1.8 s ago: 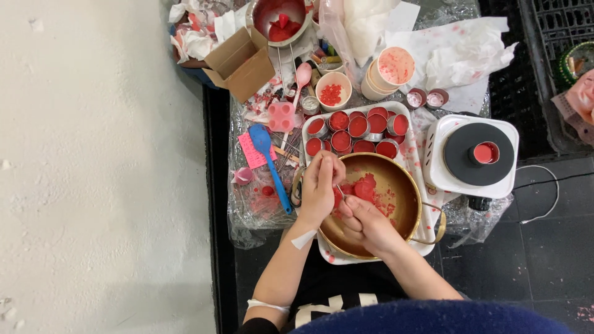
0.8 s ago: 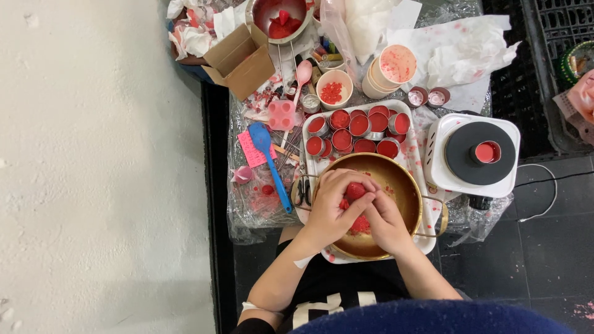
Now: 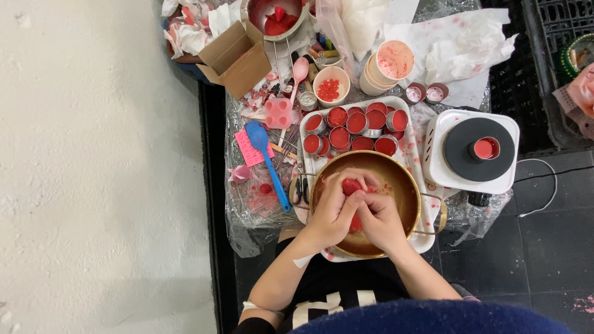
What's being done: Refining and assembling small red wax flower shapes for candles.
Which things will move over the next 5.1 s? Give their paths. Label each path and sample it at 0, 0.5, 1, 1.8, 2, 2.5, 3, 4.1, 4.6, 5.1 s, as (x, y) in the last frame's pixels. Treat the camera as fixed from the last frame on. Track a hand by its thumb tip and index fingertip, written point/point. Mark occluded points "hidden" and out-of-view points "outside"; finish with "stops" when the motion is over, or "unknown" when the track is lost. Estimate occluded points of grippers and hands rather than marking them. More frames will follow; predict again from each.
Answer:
small open cardboard box: (233, 60) (233, 60) (233, 60) (233, 60) (233, 60) (233, 60) (233, 60) (258, 84) (243, 74) (239, 72)
thin metal carving tool: hidden (386, 178) (386, 163) (348, 186) (343, 178) (318, 174) hidden hidden hidden hidden
red wax flower bud: (351, 186) (345, 182) (348, 181) (285, 160) (260, 167) (262, 191) (267, 190) hidden hidden hidden
left hand: (364, 194)/(364, 189) (355, 189)/(354, 158) (351, 192)/(346, 172) (291, 167)/(285, 152) (265, 173)/(258, 158) (270, 193)/(258, 182) (274, 190)/(264, 183) (245, 102)/(236, 72) (249, 179)/(229, 160) (258, 187)/(246, 176)
right hand: (355, 198)/(348, 205) (363, 196)/(367, 179) (371, 169)/(369, 173) (356, 193)/(351, 184) (358, 183)/(349, 174) (318, 195)/(314, 183) (303, 182)/(301, 165) (274, 112)/(269, 109) (267, 97)/(249, 80) (271, 111)/(252, 91)

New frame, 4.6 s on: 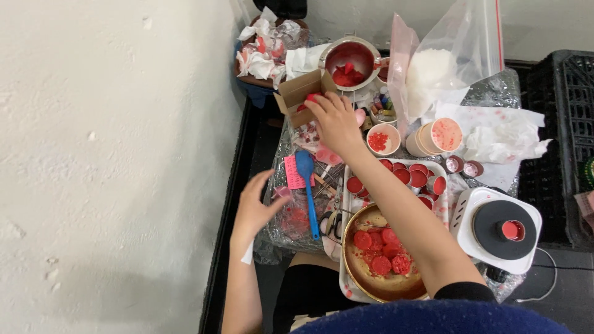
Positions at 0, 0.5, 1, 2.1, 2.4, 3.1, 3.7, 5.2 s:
small open cardboard box: (305, 96) (304, 94) (309, 98) (315, 117) (314, 117) (312, 111) (314, 114) (304, 114)
red wax flower bud: hidden hidden hidden hidden hidden hidden (348, 129) (325, 143)
left hand: (285, 192)/(271, 169) (289, 201)/(282, 188) (304, 209)/(293, 189) (295, 141)/(295, 118) (296, 142)/(298, 114) (297, 137)/(299, 107) (292, 132)/(288, 107) (288, 143)/(285, 113)
right hand: (318, 122)/(309, 103) (320, 135)/(311, 113) (323, 118)/(310, 103) (307, 132)/(306, 125) (303, 137)/(302, 124) (307, 122)/(308, 117) (351, 134)/(349, 127) (320, 152)/(325, 140)

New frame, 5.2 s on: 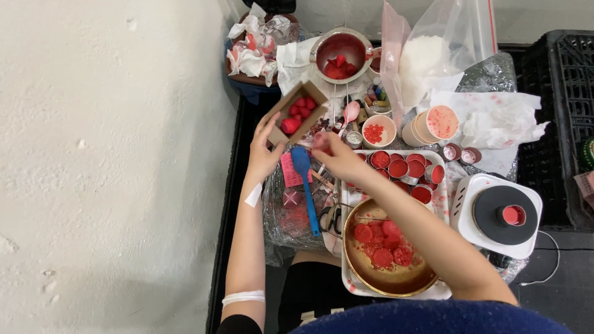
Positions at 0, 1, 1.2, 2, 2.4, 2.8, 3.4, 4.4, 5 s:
small open cardboard box: (297, 114) (283, 104) (283, 113) (287, 124) stops
red wax flower bud: (320, 142) (408, 190) (423, 196) (397, 229) (384, 233) (330, 220) (289, 195) (292, 159) (306, 199)
red wax flower bud: hidden (424, 206) (423, 214) (420, 243) (406, 240) (403, 250) hidden hidden hidden
left hand: (283, 144)/(279, 114) (290, 128)/(278, 120) (291, 134)/(276, 131) (296, 150)/(271, 132) (378, 256)/(388, 233) (338, 231)/(336, 214) (292, 201)/(284, 188) (296, 167)/(293, 152) (309, 207)/(305, 191)
right hand: (315, 151)/(320, 139) (419, 191)/(404, 179) (434, 200)/(421, 187) (395, 239)/(402, 222) (381, 237)/(388, 222) (385, 238)/(378, 221) (346, 186)/(347, 165) (319, 212)/(319, 205) (324, 180)/(323, 176)

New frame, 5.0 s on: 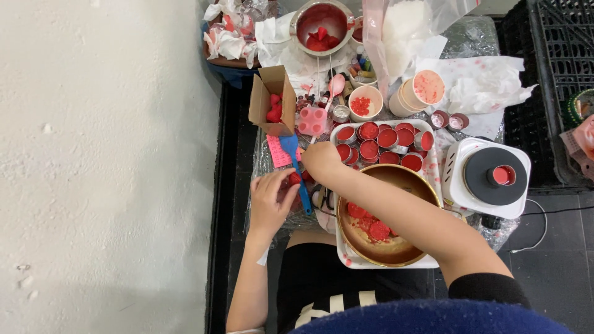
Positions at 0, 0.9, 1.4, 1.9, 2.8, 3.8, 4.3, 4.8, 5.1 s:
black-handled scissors: (324, 197) (324, 197) (324, 197) (324, 197) (314, 186) (416, 193) (391, 232) (395, 233) (396, 233)
red wax flower bud: (294, 178) (309, 172) (316, 186) (314, 169) hidden (367, 200) (346, 184) (367, 192) (367, 191)
left hand: (298, 186)/(292, 170) (322, 190)/(317, 178) (326, 187)/(316, 182) (314, 189)/(317, 180) (307, 182)/(297, 179) (381, 197)/(377, 191) (340, 182)/(348, 175) (360, 196)/(367, 183) (360, 195)/(364, 185)
right hand: (314, 162)/(313, 159) (371, 185)/(372, 174) (346, 181)/(331, 176) (345, 179)/(334, 175) (342, 180)/(334, 176) (399, 212)/(398, 190) (384, 257)/(393, 229) (392, 261)/(401, 233) (396, 260)/(405, 234)

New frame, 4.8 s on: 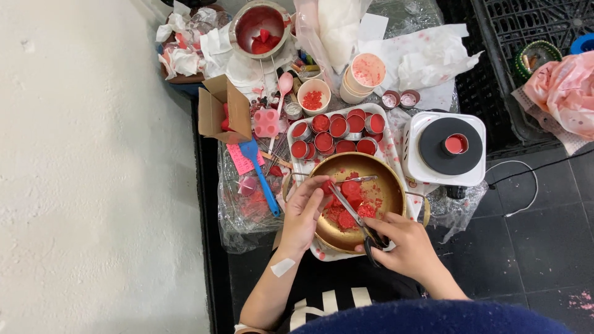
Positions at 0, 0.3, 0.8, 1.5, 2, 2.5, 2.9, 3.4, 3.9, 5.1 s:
red wax flower bud: (327, 186) (328, 185) (327, 187) (329, 189) (331, 189) stops
left hand: (321, 191)/(326, 177) (321, 190)/(324, 180) (320, 189)/(324, 182) (325, 194)/(325, 184) (328, 196)/(328, 182) (332, 201)/(329, 186) (333, 200)/(329, 181) (335, 204)/(327, 181) (336, 204)/(329, 183) (323, 193)/(333, 184)

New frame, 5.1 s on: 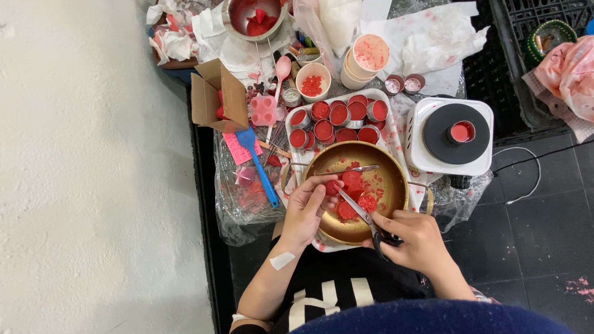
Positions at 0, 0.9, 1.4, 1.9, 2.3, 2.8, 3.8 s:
black-handled scissors: (369, 220) (370, 219) (369, 217) (384, 212) (374, 209) (367, 208) (375, 215)
red wax flower bud: (331, 187) (331, 187) (326, 184) (324, 185) (308, 183) (209, 127) hidden
red wax flower bud: (274, 161) (274, 161) (274, 161) (274, 161) (274, 161) (274, 161) (304, 174)
left hand: (322, 187)/(332, 178) (335, 198)/(333, 177) (318, 186)/(330, 174) (315, 185)/(330, 173) (320, 191)/(316, 168) (220, 129)/(208, 118) (299, 174)/(298, 168)
right hand: (371, 241)/(372, 214) (378, 240)/(374, 213) (383, 235)/(373, 209) (375, 229)/(383, 202) (370, 231)/(376, 200) (374, 228)/(373, 203) (376, 239)/(379, 209)

